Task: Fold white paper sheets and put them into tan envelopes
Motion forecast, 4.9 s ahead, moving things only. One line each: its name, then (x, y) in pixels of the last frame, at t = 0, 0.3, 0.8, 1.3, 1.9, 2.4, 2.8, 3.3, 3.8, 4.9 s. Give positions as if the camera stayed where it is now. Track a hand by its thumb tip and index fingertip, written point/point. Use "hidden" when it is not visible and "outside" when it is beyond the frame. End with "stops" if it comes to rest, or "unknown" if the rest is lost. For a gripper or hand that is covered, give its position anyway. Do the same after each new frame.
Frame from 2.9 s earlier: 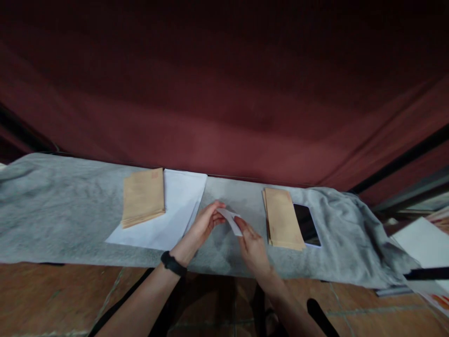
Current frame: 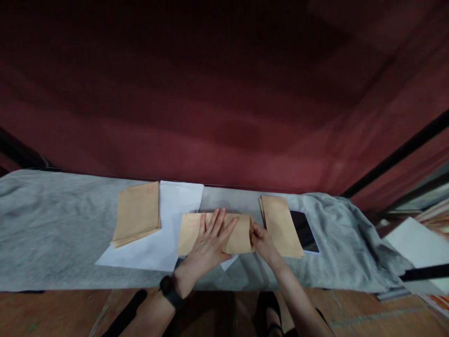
folded white paper sheet: (229, 261) (229, 261) (229, 261) (229, 261) (229, 261) (227, 242) (239, 231) (249, 213) (250, 211) (249, 220)
tan envelope: (215, 233) (217, 236) (221, 237) (236, 239) (230, 236) (201, 221) (199, 222) (202, 221) (205, 221) (217, 223)
left hand: (233, 253)/(235, 220) (230, 254)/(235, 221) (235, 252)/(240, 224) (220, 252)/(230, 221) (220, 247)/(230, 220) (193, 237)/(198, 207) (190, 240)/(196, 208) (194, 239)/(198, 207) (196, 238)/(199, 206) (208, 238)/(213, 208)
right hand: (247, 233)/(241, 229) (249, 234)/(245, 228) (251, 233)/(244, 231) (256, 233)/(249, 235) (260, 228)/(250, 230) (244, 237)/(248, 228) (255, 224)/(257, 229) (264, 216)/(263, 218) (269, 215)/(266, 217) (252, 226)/(251, 229)

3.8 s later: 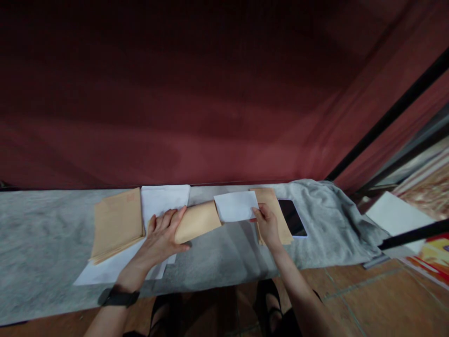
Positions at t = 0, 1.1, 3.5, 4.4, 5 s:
tan envelope: (191, 223) (203, 223) (215, 223) stops
left hand: (184, 241)/(184, 208) (197, 239)/(199, 209) (205, 235)/(203, 220) (225, 212)/(226, 201) (229, 245)/(232, 228)
right hand: (255, 208)/(253, 210) (240, 221)/(240, 224) (232, 239)/(228, 232) (229, 243)/(222, 232) (236, 236)/(229, 238)

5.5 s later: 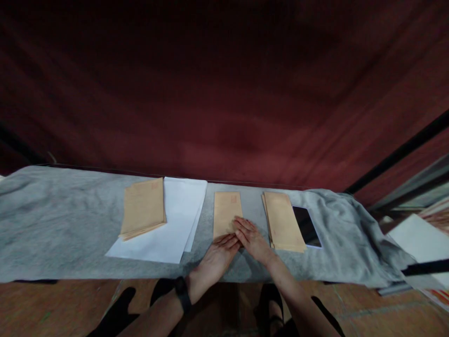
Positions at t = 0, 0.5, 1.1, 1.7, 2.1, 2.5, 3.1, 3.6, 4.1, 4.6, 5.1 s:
left hand: (234, 252)/(245, 245) (227, 251)/(238, 247) (228, 255)/(238, 248) (226, 257)/(237, 246) (225, 262)/(239, 249) (222, 258)/(235, 248) (221, 245)/(229, 240) (218, 244)/(223, 230) (214, 242)/(218, 228) (242, 270)/(241, 242) (242, 272)/(243, 245)
right hand: (237, 233)/(232, 223) (234, 212)/(233, 201) (236, 244)/(233, 229) (236, 243)/(230, 231) (221, 220)/(215, 212) (224, 209)/(221, 199) (233, 237)/(228, 224) (222, 264)/(223, 241) (236, 262)/(236, 243) (245, 250)/(237, 238) (232, 210)/(233, 199)

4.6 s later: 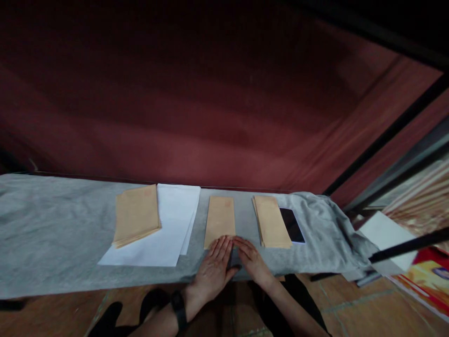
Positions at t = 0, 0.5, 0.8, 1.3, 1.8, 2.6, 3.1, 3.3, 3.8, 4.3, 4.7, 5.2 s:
left hand: (236, 270)/(234, 244) (236, 272)/(236, 246) (237, 272)/(237, 246) (236, 264)/(237, 246) (262, 275)/(261, 258) (259, 265)/(255, 250) (265, 279)/(261, 260) (256, 269)/(258, 277) (232, 262)/(229, 238) (222, 248)/(221, 230) (217, 245)/(217, 230) (213, 237)/(212, 223)
right hand: (238, 250)/(231, 240) (225, 214)/(226, 204) (226, 214)/(227, 204) (251, 214)/(240, 211) (263, 205)/(261, 199) (254, 203)/(252, 200) (249, 202)/(247, 199) (246, 205)/(243, 201) (222, 221)/(221, 210) (232, 215)/(234, 207) (222, 234)/(222, 219) (225, 238)/(223, 223)

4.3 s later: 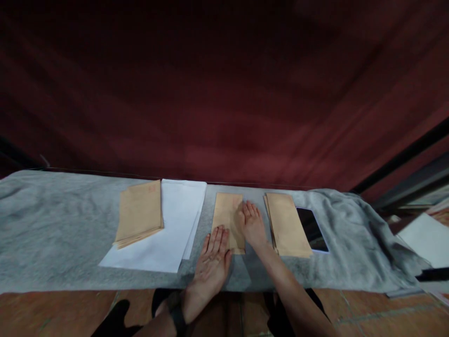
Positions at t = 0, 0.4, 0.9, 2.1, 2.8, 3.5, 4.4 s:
tan envelope: (228, 223) (228, 222) (229, 222) (230, 222) (227, 220) (241, 207) (236, 219)
left hand: (229, 252)/(228, 232) (224, 248)/(224, 231) (219, 239)/(218, 223) (222, 222)/(220, 209) unknown
right hand: (240, 214)/(242, 205) (229, 236)/(229, 219) (232, 242)/(230, 224) (231, 250)/(228, 232) (233, 247)/(229, 230) (257, 222)/(244, 216) (252, 237)/(245, 224)

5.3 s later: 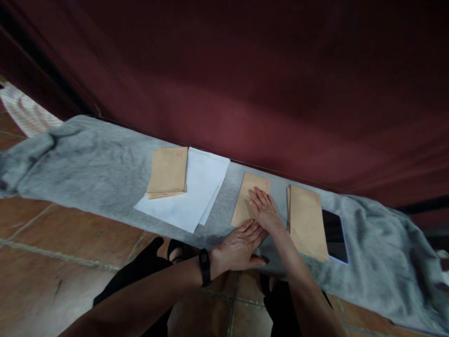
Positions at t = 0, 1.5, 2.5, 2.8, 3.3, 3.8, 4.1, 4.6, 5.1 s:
left hand: (268, 265)/(270, 234) (259, 276)/(269, 243) (243, 248)/(258, 253) (250, 214)/(255, 216) (264, 208)/(267, 199) (263, 196)/(263, 185) (256, 193)/(252, 180) (246, 191)/(242, 179) (254, 216)/(257, 201)
right hand: (252, 203)/(250, 191) (249, 187)/(253, 178) (255, 231)/(251, 216) (252, 233)/(250, 217) (260, 227)/(251, 219) (259, 227)/(251, 217) (260, 227)/(250, 216) (261, 225)/(252, 217) (264, 212)/(261, 201)

